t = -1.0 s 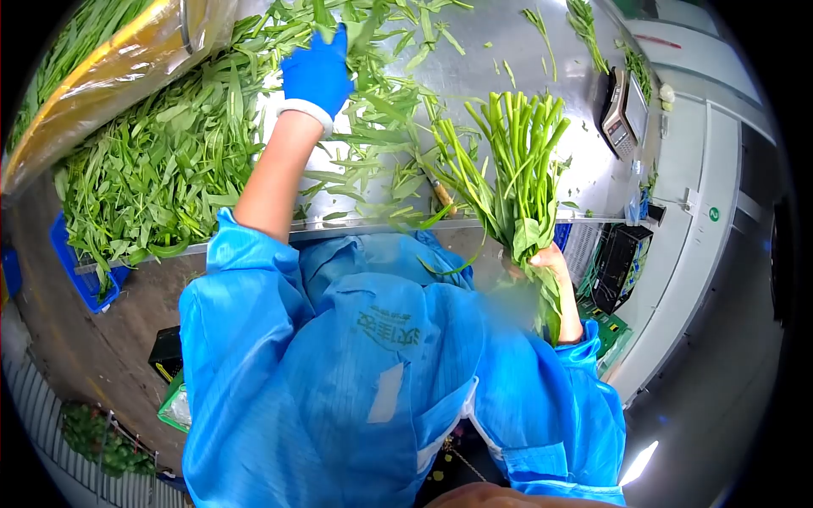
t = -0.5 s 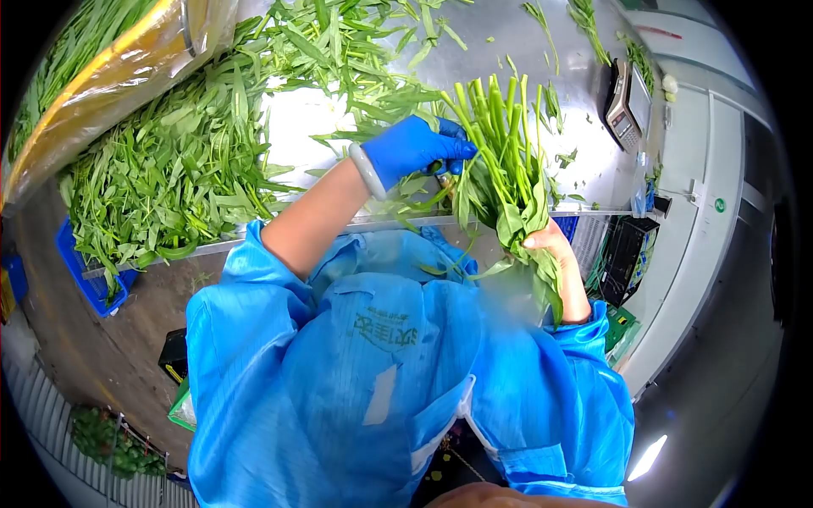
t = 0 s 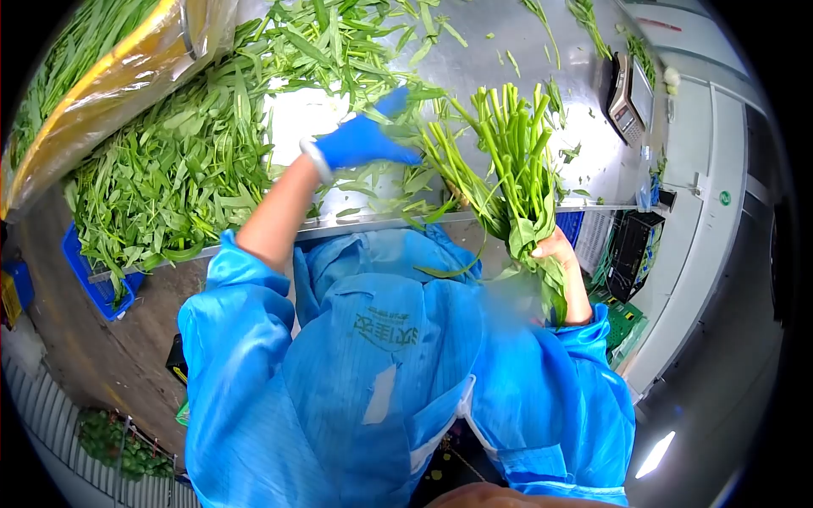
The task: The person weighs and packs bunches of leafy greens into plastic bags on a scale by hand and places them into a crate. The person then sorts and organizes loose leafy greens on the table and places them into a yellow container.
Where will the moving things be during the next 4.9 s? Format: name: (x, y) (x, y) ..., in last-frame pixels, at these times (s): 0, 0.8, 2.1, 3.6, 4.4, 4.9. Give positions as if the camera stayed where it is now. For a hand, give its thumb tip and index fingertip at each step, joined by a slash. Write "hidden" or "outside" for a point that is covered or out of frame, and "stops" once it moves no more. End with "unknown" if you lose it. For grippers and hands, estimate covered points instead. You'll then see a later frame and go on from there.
bunch of long-stemmed leafy greens: (518, 193) (514, 200) (540, 187) (524, 178) (538, 193) (526, 197)
left hand: (412, 149)/(409, 91) (362, 112)/(376, 107) (518, 176)/(518, 159) (442, 118)/(452, 104) (512, 189)/(515, 179) (490, 133)/(520, 99)
right hand: (533, 256)/(512, 207) (525, 259)/(511, 199) (540, 222)/(536, 184) (538, 211)/(546, 171) (536, 217)/(542, 179) (535, 223)/(542, 187)

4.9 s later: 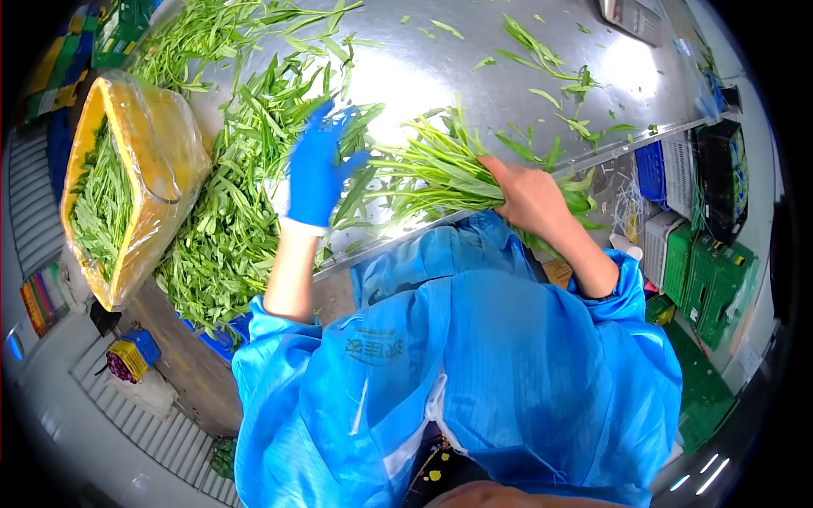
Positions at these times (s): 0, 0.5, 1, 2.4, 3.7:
bunch of long-stemmed leafy greens: (473, 180) (490, 203) (497, 206) (426, 155) (480, 111)
left hand: (360, 152)/(353, 106) (362, 117)/(320, 75) (316, 115)/(324, 113) (408, 133)/(422, 90) (493, 171)/(513, 150)
right hand: (502, 205)/(487, 160) (511, 213)/(481, 190) (531, 217)/(502, 194) (446, 209)/(442, 150) (514, 175)/(512, 159)

